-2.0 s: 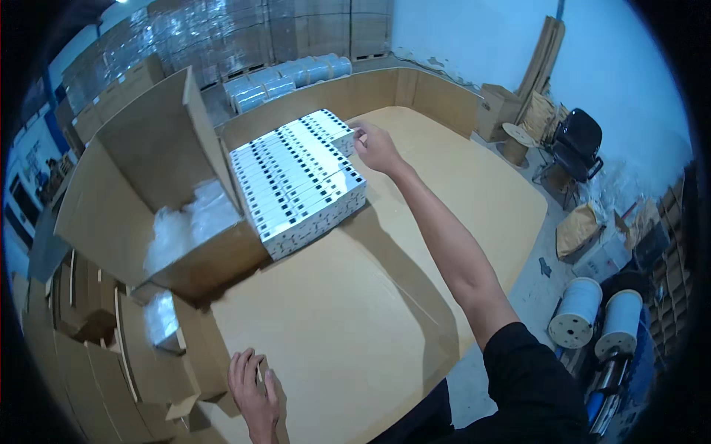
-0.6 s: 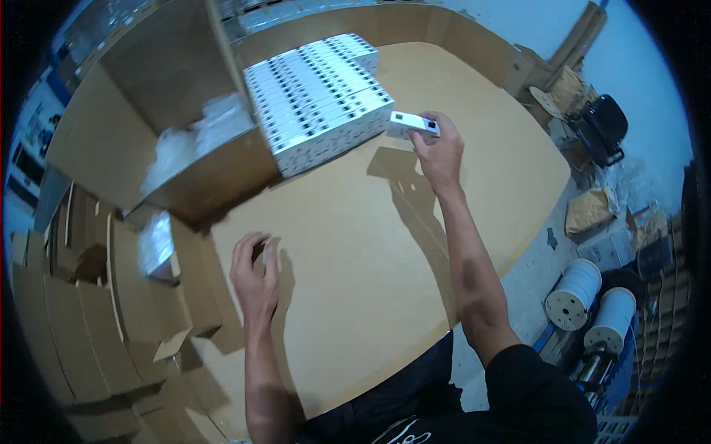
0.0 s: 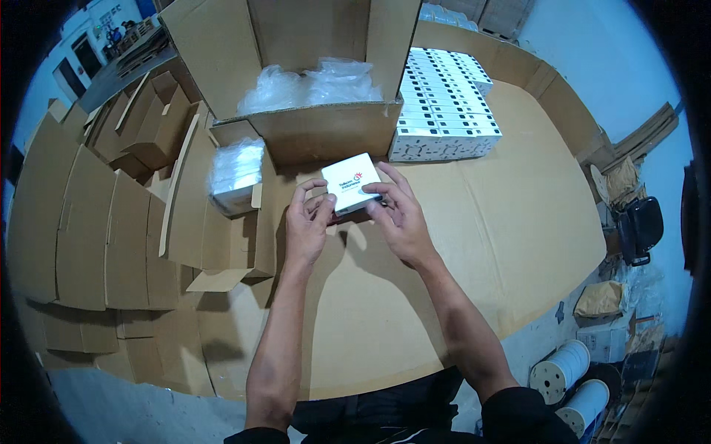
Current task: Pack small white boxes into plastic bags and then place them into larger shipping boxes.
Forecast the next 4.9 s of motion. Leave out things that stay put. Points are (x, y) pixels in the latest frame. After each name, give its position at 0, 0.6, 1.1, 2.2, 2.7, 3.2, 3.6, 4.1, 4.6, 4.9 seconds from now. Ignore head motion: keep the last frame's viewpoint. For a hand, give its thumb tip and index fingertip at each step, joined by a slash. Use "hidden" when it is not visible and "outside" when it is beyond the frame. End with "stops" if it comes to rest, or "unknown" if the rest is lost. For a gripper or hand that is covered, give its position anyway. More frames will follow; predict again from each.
clear plastic bag: hidden hidden hidden (343, 28) (363, 212) (360, 242) (363, 240) (360, 237) (361, 237) (363, 243)
left hand: (333, 195)/(327, 183) (330, 207)/(320, 180) (313, 181)/(307, 165) (322, 34)/(319, 32) (323, 206)/(330, 193) (341, 233)/(341, 228) (336, 230)/(333, 231) (311, 227)/(316, 225) (350, 237)/(339, 230) (364, 250)/(342, 232)
right hand: (368, 206)/(369, 192) (376, 204)/(383, 181) (389, 211)/(393, 179) (387, 208)/(392, 184) (412, 197)/(403, 178) (374, 227)/(378, 222) (408, 197)/(411, 195) (393, 208)/(386, 219) (383, 212)/(375, 214) (403, 201)/(398, 198)

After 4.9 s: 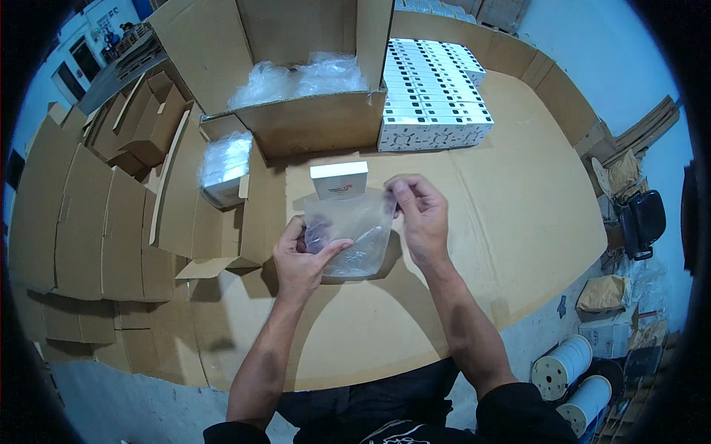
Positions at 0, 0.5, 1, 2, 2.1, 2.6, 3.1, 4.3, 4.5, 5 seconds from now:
small white box with logo: (339, 180) (339, 180) (339, 180) (339, 180) (339, 180) (339, 180) (339, 180) (360, 169) (361, 173) (351, 193)
clear plastic bag: (349, 233) (345, 238) (341, 234) (341, 225) (341, 221) (340, 218) (331, 217) (338, 217) (339, 219) (342, 222)
left hand: (350, 240)/(329, 223) (353, 245)/(332, 224) (346, 236)/(326, 220) (358, 256)/(330, 221) (356, 254)/(328, 219) (349, 243)/(318, 218) (344, 239)/(306, 211) (348, 240)/(311, 210) (345, 240)/(312, 210) (339, 230)/(316, 206)
right hand: (388, 190)/(383, 187) (370, 212)/(371, 203) (366, 237)/(366, 227) (357, 232)/(329, 182) (361, 225)/(336, 173) (355, 239)/(330, 161) (371, 190)/(368, 147) (388, 181)/(401, 166) (389, 182)/(401, 169) (376, 193)/(385, 176)

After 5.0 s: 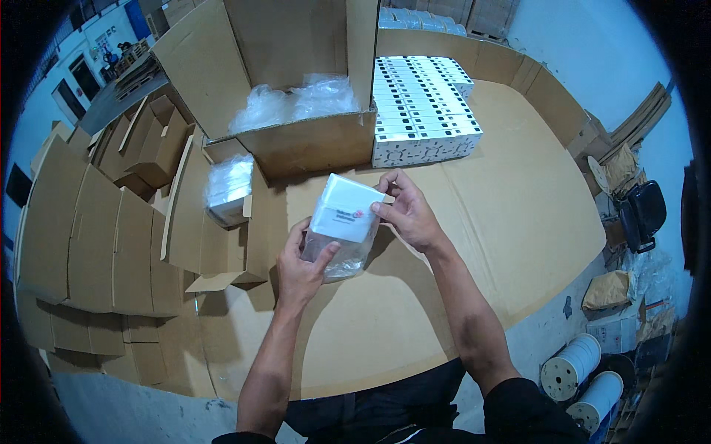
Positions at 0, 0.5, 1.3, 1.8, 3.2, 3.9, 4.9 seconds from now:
small white box with logo: (347, 209) (334, 229) (323, 222) (332, 228) (335, 230) (341, 227) (341, 224)
clear plastic bag: (340, 236) (335, 246) (325, 231) (332, 229) (335, 229) (339, 225) (341, 224)
left hand: (338, 244)/(316, 223) (317, 229)/(317, 224) (292, 219)/(293, 202) (294, 221)/(298, 215) (323, 224)/(324, 216) (314, 220)/(304, 233) (333, 230)/(324, 210)
right hand: (371, 208)/(379, 191) (363, 209)/(364, 202) (357, 208)/(355, 206) (362, 212)/(359, 206) (357, 221)/(348, 215) (369, 211)/(363, 194) (366, 221)/(359, 203)

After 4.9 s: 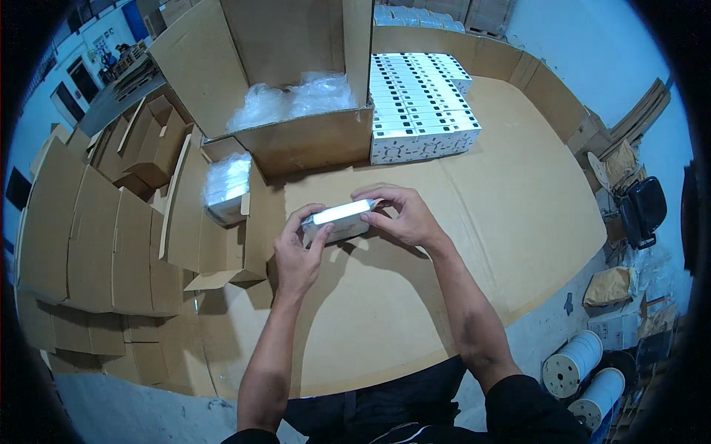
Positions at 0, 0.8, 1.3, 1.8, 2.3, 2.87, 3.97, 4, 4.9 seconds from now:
small white box with logo: (339, 221) (228, 199) (227, 209) (230, 212) (225, 216) stops
clear plastic bag: (339, 221) (225, 200) (225, 210) stops
small white box with logo: hidden hidden hidden hidden hidden (464, 86) (500, 134) (500, 138) (332, 183)
left hand: (331, 227)/(322, 207) (332, 280)/(326, 265) (336, 271)/(331, 258) (337, 272)/(332, 259) (331, 273)/(328, 260) (317, 275)/(316, 265) (338, 228)/(333, 219) (339, 225)/(335, 215) (326, 204)/(303, 176)
right hand: (364, 218)/(357, 200) (273, 189)/(268, 172) (263, 191)/(254, 177) (252, 199)/(248, 187) (285, 218)/(266, 170) (481, 101)/(482, 83) (501, 138)/(507, 128) (501, 144)/(507, 135) (358, 201)/(361, 188)

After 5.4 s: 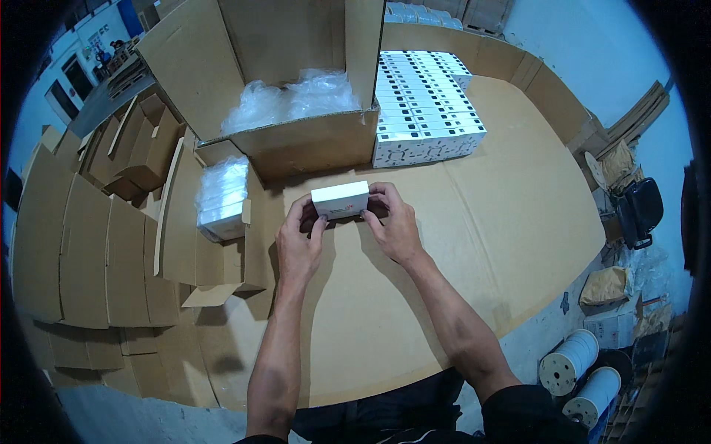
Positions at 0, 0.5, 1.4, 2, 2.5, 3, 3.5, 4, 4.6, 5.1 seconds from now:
clear plastic bag: hidden hidden hidden (261, 33) (332, 183) (348, 249) (347, 257) (348, 236) (349, 254) (343, 246)
left hand: (320, 219)/(314, 197) (319, 212)/(303, 190) (265, 91)/(273, 87) (243, 26)/(239, 27) (294, 186)/(292, 183) (328, 241)/(321, 222) (309, 237)/(313, 236) (299, 242)/(287, 233) (315, 247)/(320, 250) (315, 243)/(315, 238)
right hand: (365, 212)/(371, 191) (370, 216)/(372, 187) (374, 223)/(375, 195) (373, 219)/(376, 193) (384, 202)/(383, 187) (355, 248)/(346, 233) (374, 252)/(375, 248) (385, 236)/(387, 241) (368, 250)/(366, 239) (367, 214)/(366, 214)

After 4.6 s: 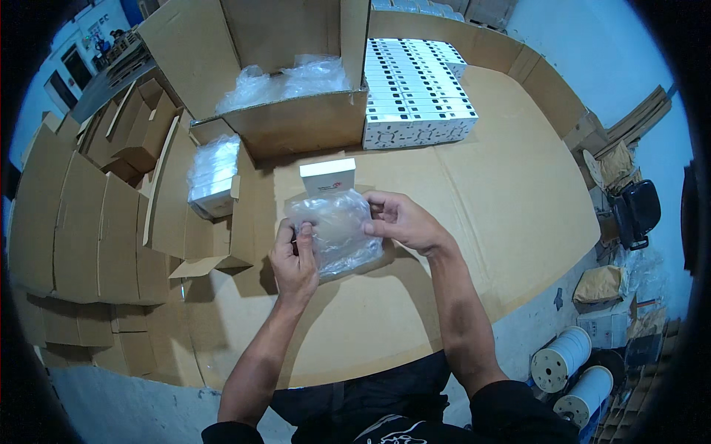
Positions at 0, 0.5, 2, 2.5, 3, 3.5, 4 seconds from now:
left hand: (302, 223)/(308, 228) (302, 220)/(303, 216) (274, 214)/(291, 210) (320, 225)/(303, 201) (338, 243)/(321, 215) (335, 241)/(318, 219) (342, 247)/(330, 223)
right hand: (354, 228)/(354, 218) (355, 192)/(354, 192) (356, 193)/(355, 192) (360, 189)/(360, 203) (361, 202)/(364, 185) (361, 210)/(365, 206) (353, 225)/(353, 211)

